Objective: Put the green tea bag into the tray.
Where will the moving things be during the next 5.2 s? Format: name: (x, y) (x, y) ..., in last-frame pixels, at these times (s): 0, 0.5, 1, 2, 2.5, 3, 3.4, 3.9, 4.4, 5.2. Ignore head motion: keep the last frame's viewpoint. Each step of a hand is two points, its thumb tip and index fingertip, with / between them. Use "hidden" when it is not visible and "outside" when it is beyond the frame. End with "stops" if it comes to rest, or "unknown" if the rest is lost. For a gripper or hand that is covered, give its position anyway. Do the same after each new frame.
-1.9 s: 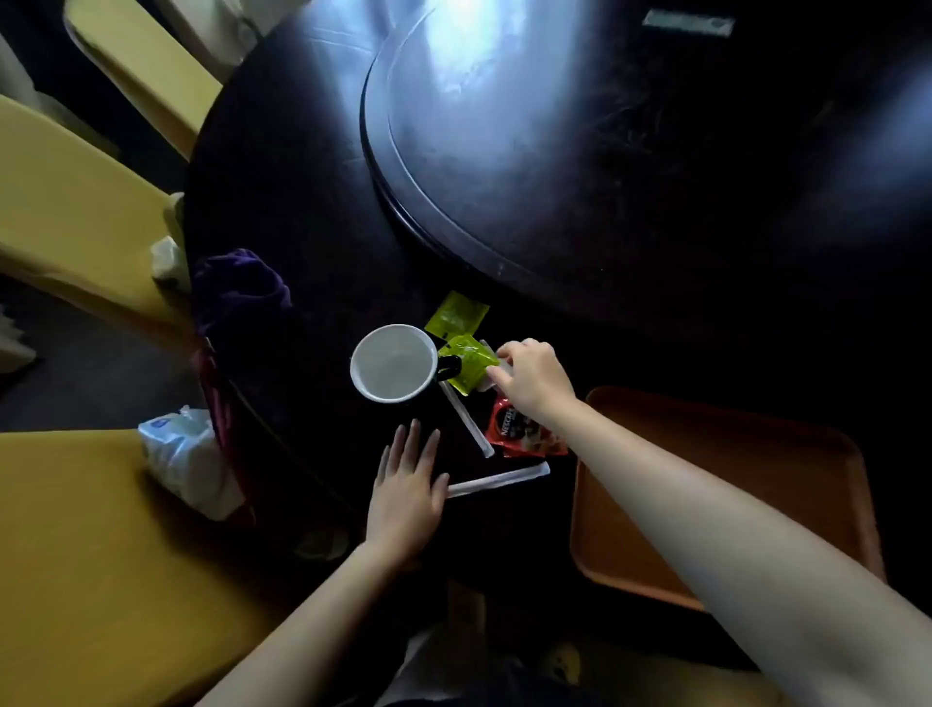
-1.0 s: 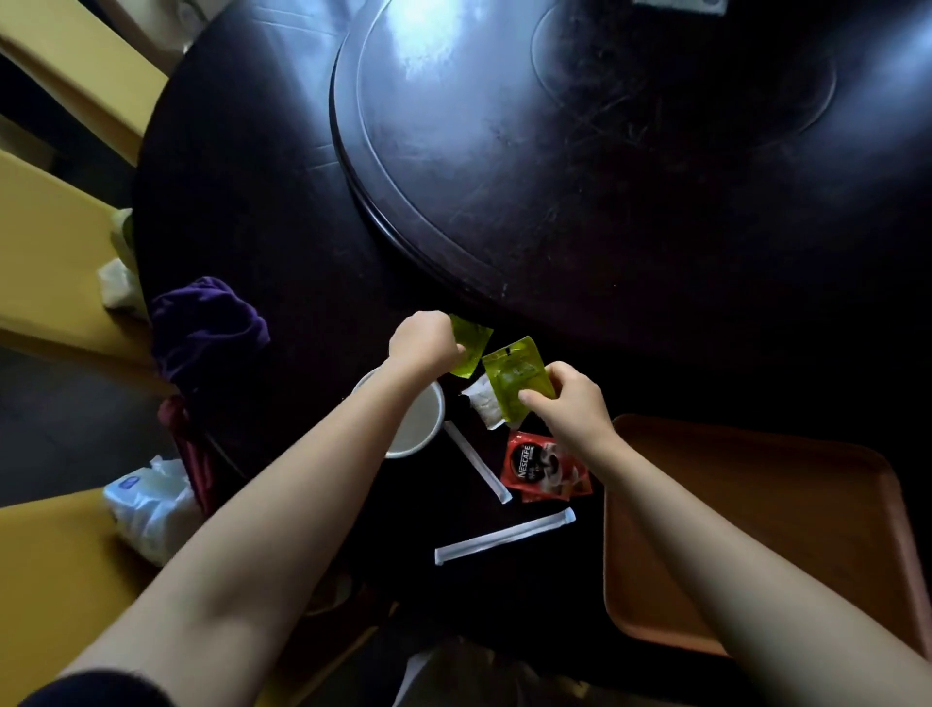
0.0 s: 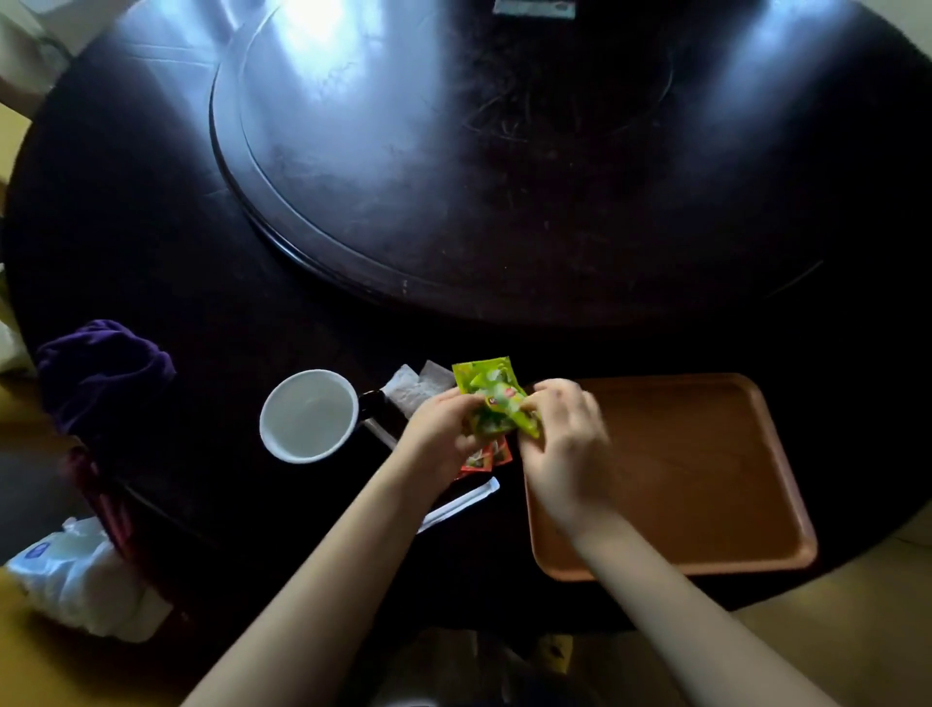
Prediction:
green Lipton tea packet: (482, 379) (533, 441) (494, 463) (550, 445) (608, 422) (608, 424) (606, 423) (615, 419) (620, 415) (608, 424)
green Lipton tea packet: (505, 405) (545, 443) (562, 416) stops
left hand: (488, 403)/(503, 396) (537, 439)/(551, 435) (493, 460)/(502, 456) (549, 447)/(551, 436) (522, 461)/(518, 435) (518, 457)/(521, 436) (493, 453)/(484, 437) (585, 416)/(576, 372) (588, 435)/(582, 430) (552, 461)/(552, 436)
right hand: (526, 425)/(527, 405) (563, 458)/(576, 436) (575, 427)/(586, 422) (576, 457)/(575, 450) (633, 429)/(637, 425) (639, 429)/(646, 423) (613, 436)/(646, 421) (633, 417)/(639, 412) (634, 425)/(639, 426) (637, 416)/(644, 418)

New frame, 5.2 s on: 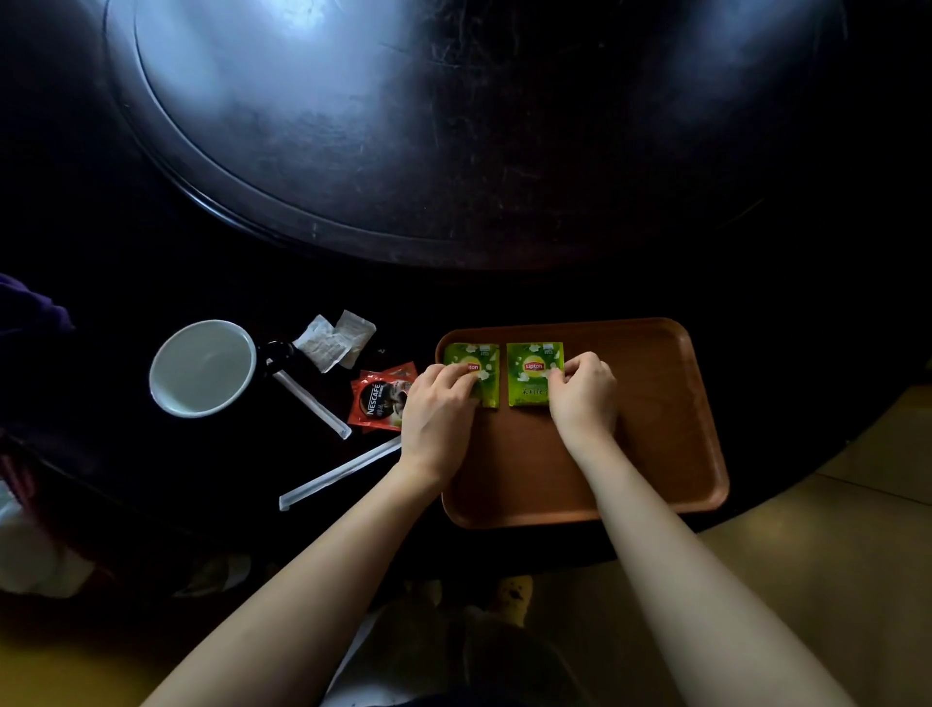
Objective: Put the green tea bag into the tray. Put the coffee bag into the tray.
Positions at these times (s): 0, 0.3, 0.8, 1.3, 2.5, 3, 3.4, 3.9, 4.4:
red Nescafe coffee packet: (380, 401) (380, 401) (371, 394) (353, 351) (654, 377) (630, 387) (600, 380) (595, 371) (593, 368)
red Nescafe coffee packet: (396, 376) (396, 376) (386, 416) (381, 394) (552, 392) (516, 395) (498, 405) (517, 415) (595, 391)
left hand: (471, 411)/(472, 386) (473, 403)/(475, 384) (384, 403)/(386, 367) (374, 371)/(371, 359) (540, 379)/(545, 350) (502, 384)/(499, 362) (483, 394)/(482, 370) (509, 398)/(498, 371) (579, 383)/(577, 369)
right hand: (559, 363)/(569, 366) (558, 364)/(571, 363) (399, 403)/(401, 359) (393, 355)/(392, 346) (635, 398)/(647, 394) (614, 398)/(600, 419) (599, 416)/(595, 377) (586, 391)/(590, 353) (616, 400)/(621, 393)

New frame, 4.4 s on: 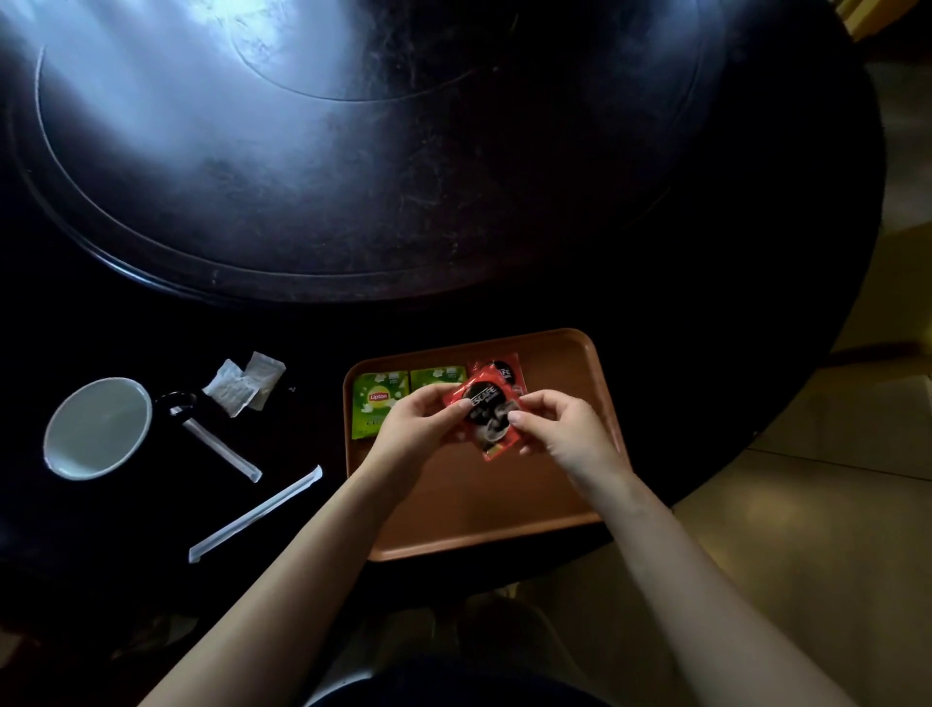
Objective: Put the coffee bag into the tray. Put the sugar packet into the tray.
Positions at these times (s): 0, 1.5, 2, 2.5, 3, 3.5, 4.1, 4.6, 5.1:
red Nescafe coffee packet: (486, 411) (562, 377) stops
small brown sugar packet: (230, 388) (230, 388) (230, 388) (230, 388) (229, 387) (276, 421) (333, 435) (356, 442) (334, 442)
small brown sugar packet: (262, 378) (262, 378) (262, 378) (262, 378) (255, 377) (306, 424) (362, 449) (386, 460) (384, 474)
paper-wrapped straw: (220, 448) (220, 448) (220, 448) (220, 448) (213, 450) (208, 448) (274, 489) (278, 466) (302, 443)
paper-wrapped straw: (256, 513) (256, 513) (256, 513) (256, 513) (256, 513) (256, 513) (263, 509) (263, 479) (305, 482)
left hand: (470, 405)/(471, 390) (462, 509)/(463, 451) (395, 487)/(389, 436) (242, 454)/(195, 450) (225, 461)/(205, 455) (222, 453)/(202, 462) (258, 516)/(248, 504) (261, 483)/(265, 491) (346, 439)/(350, 453)
right hand: (508, 419)/(510, 411) (566, 404)/(559, 374) (504, 399)/(493, 376) (266, 395)/(291, 368) (244, 391)/(265, 363) (283, 435)/(293, 427) (339, 445)/(339, 439) (366, 455)/(369, 456) (344, 477)/(354, 463)

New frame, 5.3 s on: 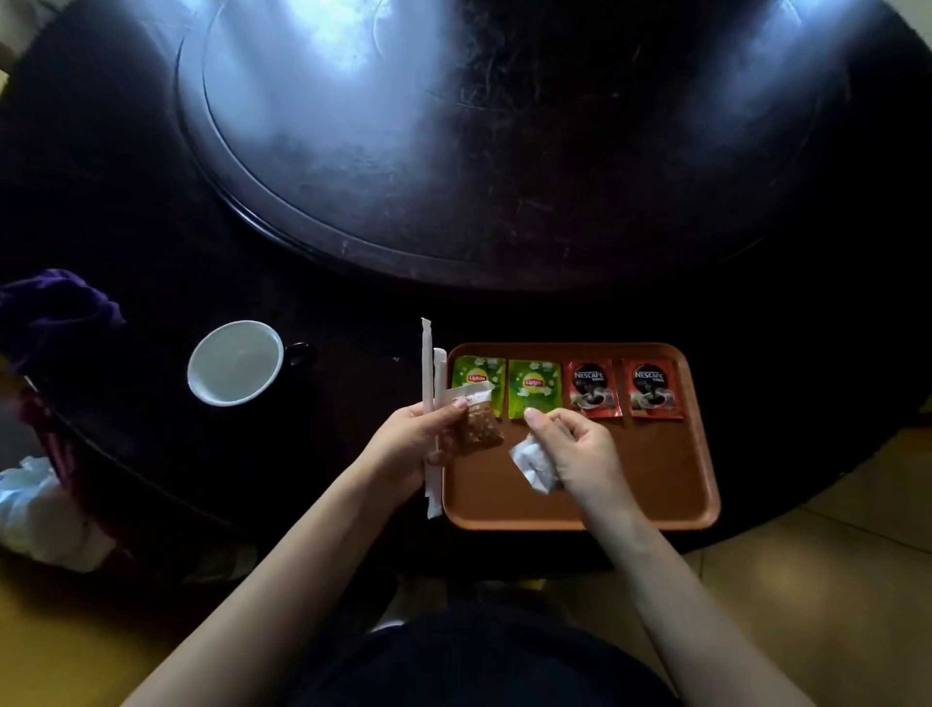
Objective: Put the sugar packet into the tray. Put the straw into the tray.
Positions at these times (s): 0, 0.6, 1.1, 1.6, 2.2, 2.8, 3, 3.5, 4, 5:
small brown sugar packet: (475, 417) (487, 458) (477, 470) (487, 474) stops
small brown sugar packet: (534, 462) (520, 499) (509, 506) (517, 474) (534, 435) (552, 462) (546, 474) (550, 463) (542, 473) (551, 477)
paper-wrapped straw: (427, 398) (395, 428) (421, 436) (451, 429) (476, 447) (494, 433) (503, 425) (462, 420) (432, 436) (517, 412)
paper-wrapped straw: (437, 433) (402, 459) (414, 461) (441, 454) (485, 474) (491, 472) (493, 463) (458, 448) (429, 462) (616, 419)
left hand: (469, 405)/(472, 415) (440, 442)/(437, 434) (449, 459)/(442, 452) (482, 444)/(476, 443) (523, 450)/(522, 452) (543, 461)/(540, 461) (543, 449)/(547, 456) (485, 427)/(491, 435) (456, 448)/(450, 444) (538, 407)/(558, 395)
right hand: (524, 411)/(527, 440) (502, 460)/(503, 456) (491, 468)/(502, 470) (526, 441)/(509, 444) (554, 432)/(543, 424) (566, 442)/(557, 424) (546, 465)/(541, 455) (556, 458)/(559, 456) (551, 468)/(563, 466) (638, 452)/(629, 442)

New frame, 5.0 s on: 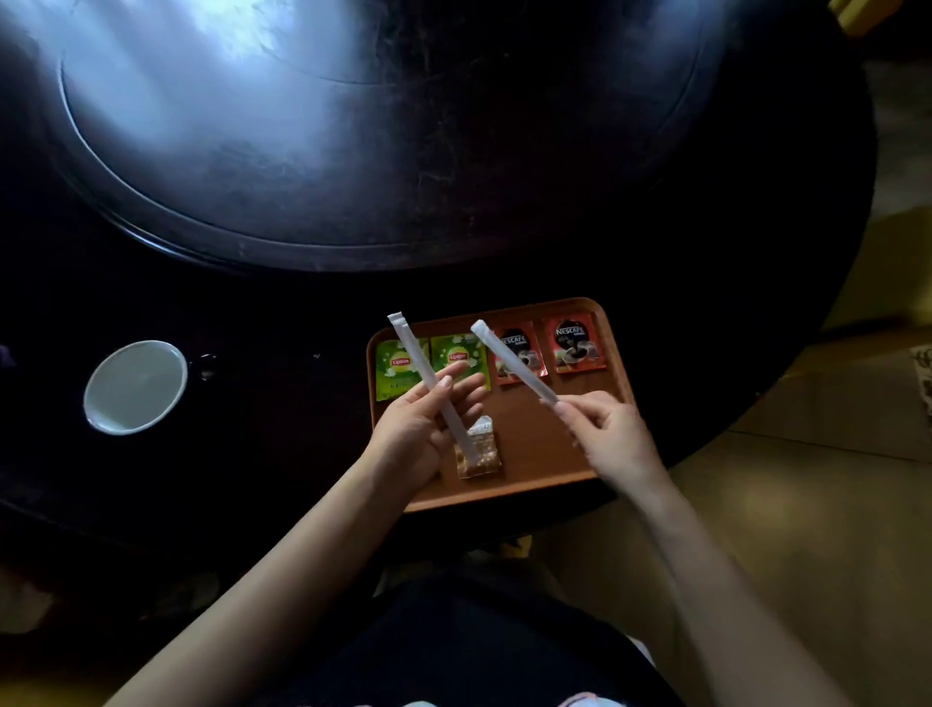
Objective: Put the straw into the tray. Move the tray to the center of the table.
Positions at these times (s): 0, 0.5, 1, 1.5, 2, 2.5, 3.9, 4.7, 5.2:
paper-wrapped straw: (433, 388) (419, 411) (457, 417) (509, 399) (547, 450) (553, 447) (443, 257) stops
paper-wrapped straw: (530, 378) (563, 414) (563, 409) (573, 409) stops
brown rectangular tray: (501, 404) (501, 404) (501, 404) (501, 404) (501, 404) (501, 404) (506, 401) (467, 327) (392, 218)
left hand: (451, 378)/(469, 364) (430, 398)/(449, 397) (482, 407)/(489, 399) (539, 401)/(542, 394) (422, 415)/(419, 411) (387, 438)/(364, 421) (389, 447)/(362, 426) (327, 366)/(316, 338) (266, 240)/(266, 221)
right hand: (556, 406)/(549, 398) (591, 397)/(588, 398) (588, 397)/(584, 396) (562, 409)/(554, 407) (597, 428)/(588, 428) (600, 424)/(596, 425) (636, 408)/(641, 384) (607, 345)/(608, 329) (521, 243)/(526, 236)

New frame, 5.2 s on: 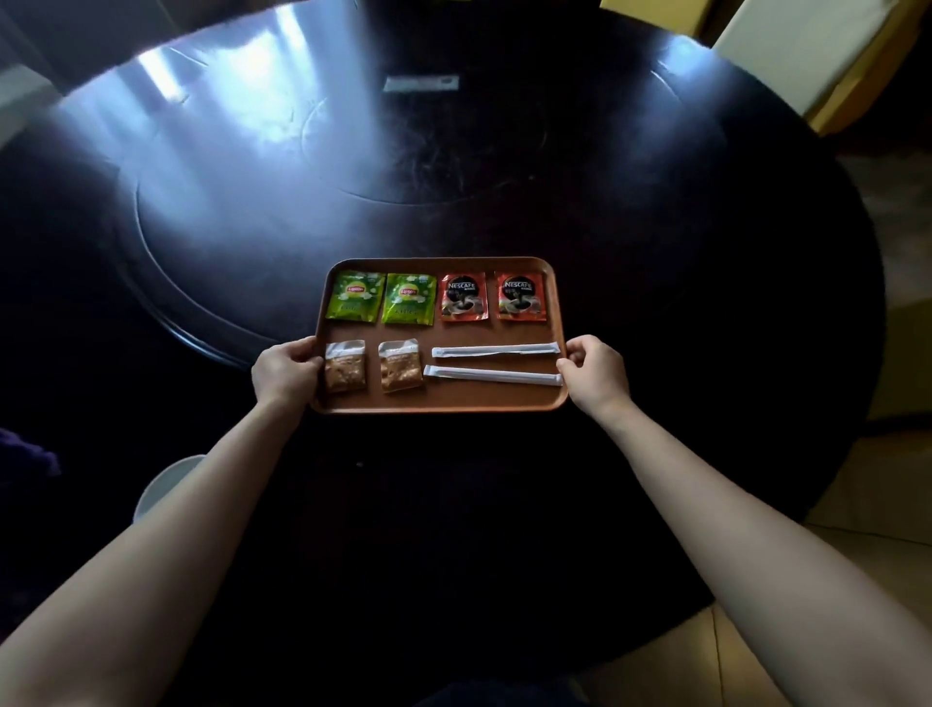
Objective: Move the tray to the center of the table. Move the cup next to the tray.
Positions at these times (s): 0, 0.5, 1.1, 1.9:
brown rectangular tray: (440, 335) (418, 318) stops
black cup with white interior: (175, 496) (175, 496) (175, 496) (174, 440)
left hand: (322, 357)/(320, 338) (309, 327)/(314, 311) (194, 408)/(207, 387) (201, 434)/(184, 386)
right hand: (562, 358)/(565, 349) (532, 346)/(538, 340) (313, 447)/(318, 434) (251, 424)/(254, 426)

